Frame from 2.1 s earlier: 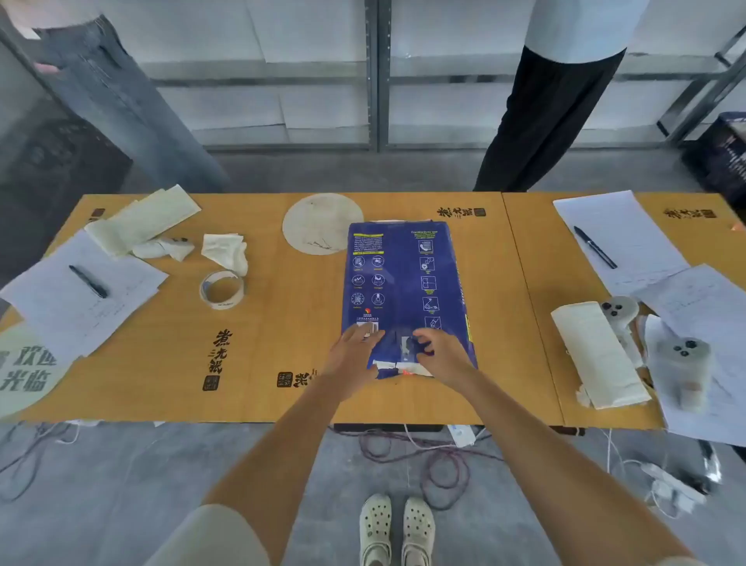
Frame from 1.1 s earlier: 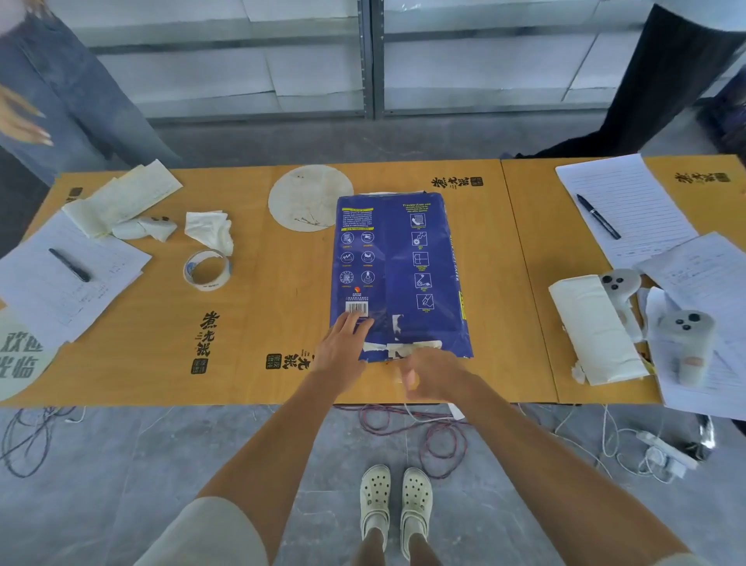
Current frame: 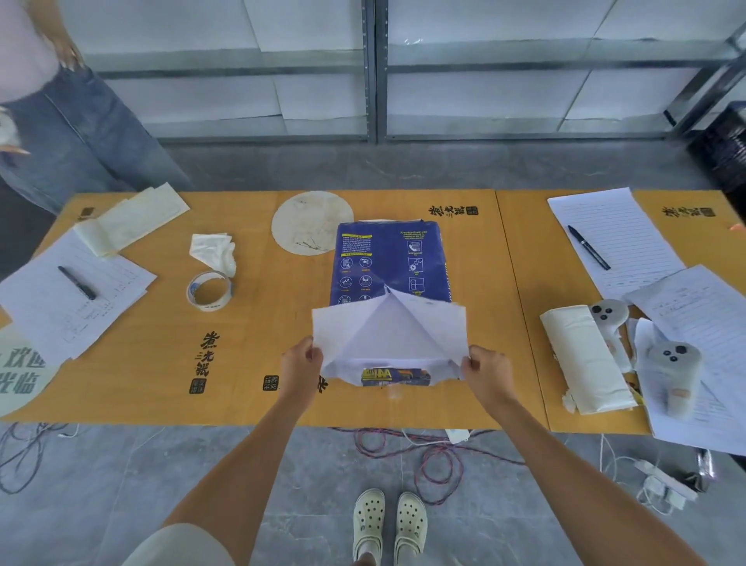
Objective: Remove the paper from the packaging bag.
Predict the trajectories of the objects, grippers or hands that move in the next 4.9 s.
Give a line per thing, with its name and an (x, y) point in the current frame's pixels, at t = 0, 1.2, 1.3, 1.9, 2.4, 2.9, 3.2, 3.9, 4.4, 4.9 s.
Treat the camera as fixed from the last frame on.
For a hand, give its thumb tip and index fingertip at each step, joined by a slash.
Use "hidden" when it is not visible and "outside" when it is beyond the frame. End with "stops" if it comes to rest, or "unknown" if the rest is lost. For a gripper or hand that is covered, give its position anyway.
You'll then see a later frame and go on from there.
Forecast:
left hand: (313, 352)/(313, 363) (316, 346)/(323, 338) (323, 350)/(324, 339) (324, 365)/(332, 377) (330, 366)/(340, 373) (329, 364)/(336, 366) (342, 353)/(339, 365) (340, 356)/(338, 363) (341, 356)/(338, 362) (339, 356)/(336, 368)
right hand: (469, 362)/(471, 376) (469, 348)/(471, 346) (470, 348)/(476, 344) (459, 362)/(463, 370) (448, 367)/(441, 375) (450, 353)/(446, 365) (447, 357)/(447, 364) (440, 364)/(449, 367) (439, 356)/(447, 363) (440, 360)/(445, 370)

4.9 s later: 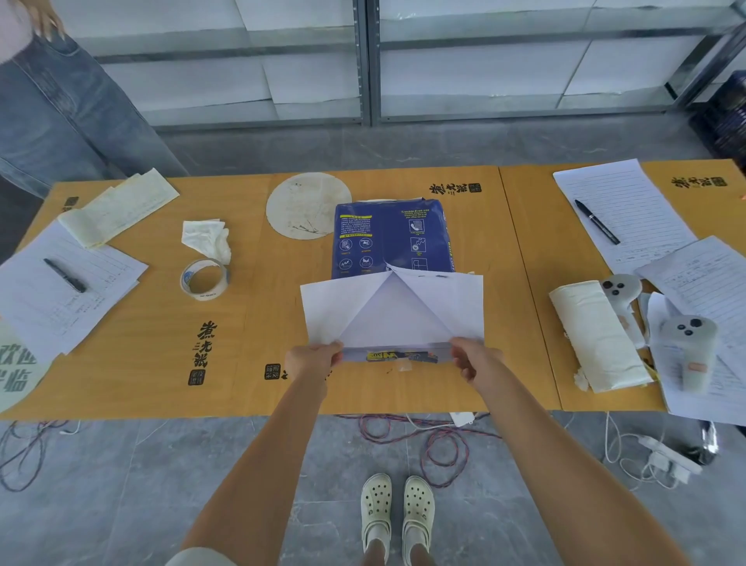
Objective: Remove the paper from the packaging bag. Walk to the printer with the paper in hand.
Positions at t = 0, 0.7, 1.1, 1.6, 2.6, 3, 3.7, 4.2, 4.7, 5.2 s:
stack of blank white paper: (395, 316) (396, 332) (399, 349) (399, 351) (417, 472) (428, 480) (285, 487) outside outside outside
left hand: (342, 341)/(340, 354) (343, 378)/(338, 390) (340, 413)/(339, 414) (344, 376)/(346, 371) (339, 543)/(342, 511) outside/(323, 551) outside/(190, 515) outside outside outside
right hand: (447, 342)/(453, 352) (454, 372)/(465, 378) (462, 405)/(467, 411) (452, 374)/(455, 359) (506, 549)/(490, 494) (528, 532)/(522, 472) (361, 517)/(369, 442) (56, 491)/(49, 440) outside outside

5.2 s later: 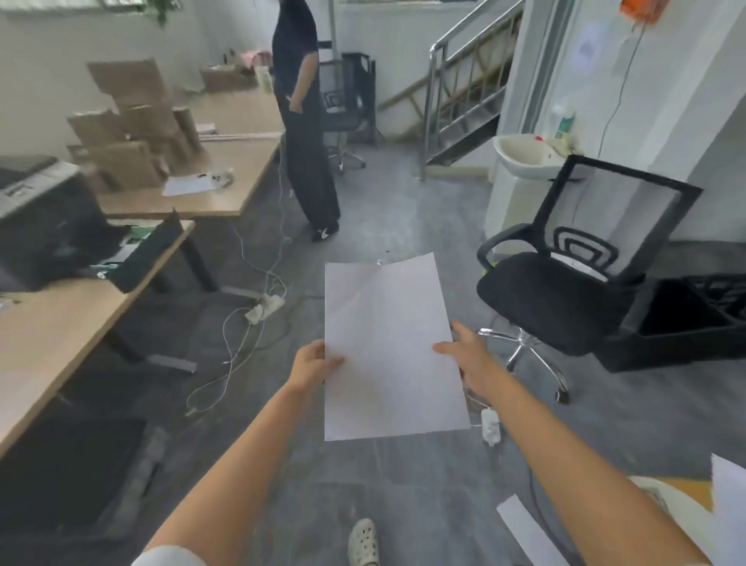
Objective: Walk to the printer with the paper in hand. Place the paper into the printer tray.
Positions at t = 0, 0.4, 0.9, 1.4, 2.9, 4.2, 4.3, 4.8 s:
stack of blank white paper: (390, 348) (296, 272) (187, 249) (91, 247) outside outside outside outside
left hand: (342, 362)/(345, 350) (258, 286)/(258, 276) (155, 269)/(152, 262) (65, 270)/(47, 266) outside outside outside outside
right hand: (435, 352)/(433, 330) (334, 268)/(336, 255) (221, 234)/(216, 229) (118, 229)/(107, 223) (11, 241)/(7, 240) outside/(6, 240) outside/(9, 238) outside

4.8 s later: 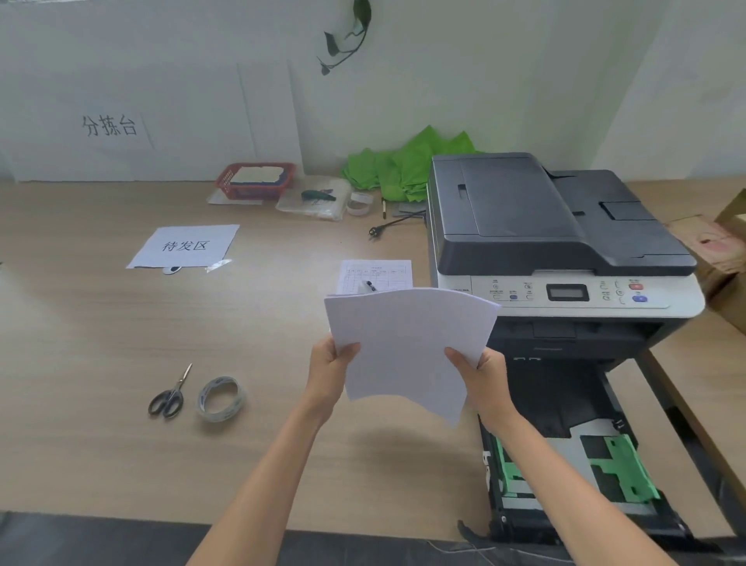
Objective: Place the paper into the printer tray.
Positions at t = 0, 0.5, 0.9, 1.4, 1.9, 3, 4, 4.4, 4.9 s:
stack of blank white paper: (408, 349) (409, 363) (496, 351) (630, 427) (617, 501) (562, 426) (583, 432) stops
left hand: (357, 346)/(365, 339) (361, 372)/(372, 364) (432, 359)/(440, 348) (536, 417)/(538, 401) (535, 473)/(526, 463) (502, 410)/(500, 402) (505, 453)/(498, 429) (504, 464)/(492, 441) (500, 447)/(496, 442)
right hand: (447, 350)/(442, 357) (459, 374)/(448, 370) (549, 364)/(537, 362) (674, 414)/(663, 397) (640, 471)/(645, 473) (590, 410)/(592, 402) (658, 456)/(643, 439) (652, 466)/(640, 450) (651, 443)/(630, 451)

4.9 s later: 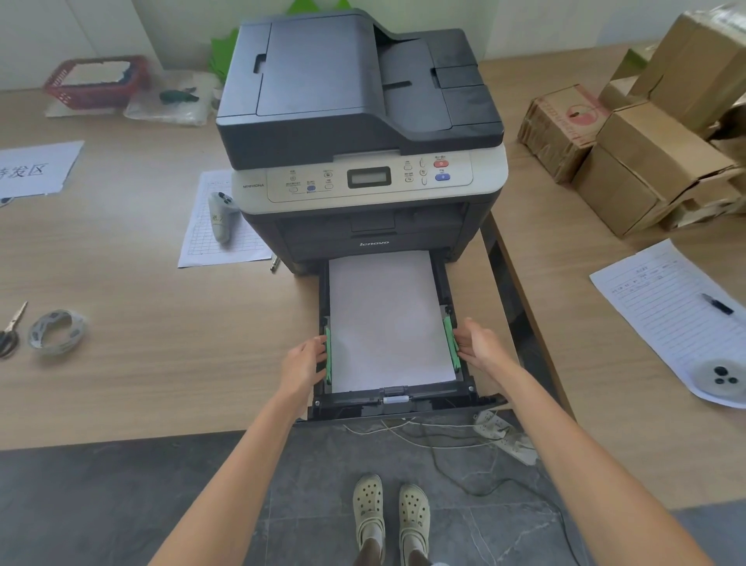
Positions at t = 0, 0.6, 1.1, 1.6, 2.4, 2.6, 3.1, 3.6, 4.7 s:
black printer paper tray with green guides: (390, 341) (390, 341) (390, 341) (390, 341) (389, 349) (387, 344) (384, 320) (380, 287) (373, 259)
left hand: (316, 343)/(324, 338) (317, 334)/(323, 331) (307, 331)/(322, 332) (314, 343)/(322, 335) (270, 439)/(274, 412) (266, 421)/(270, 401) (276, 383)/(271, 360) (301, 325)/(275, 304) (301, 272)/(284, 244)
right hand: (462, 321)/(454, 331) (467, 319)/(456, 335) (465, 320)/(453, 334) (459, 327)/(460, 331) (495, 421)/(497, 391) (496, 406)/(495, 383) (484, 364)/(485, 347) (462, 308)/(476, 292) (445, 260)/(462, 241)

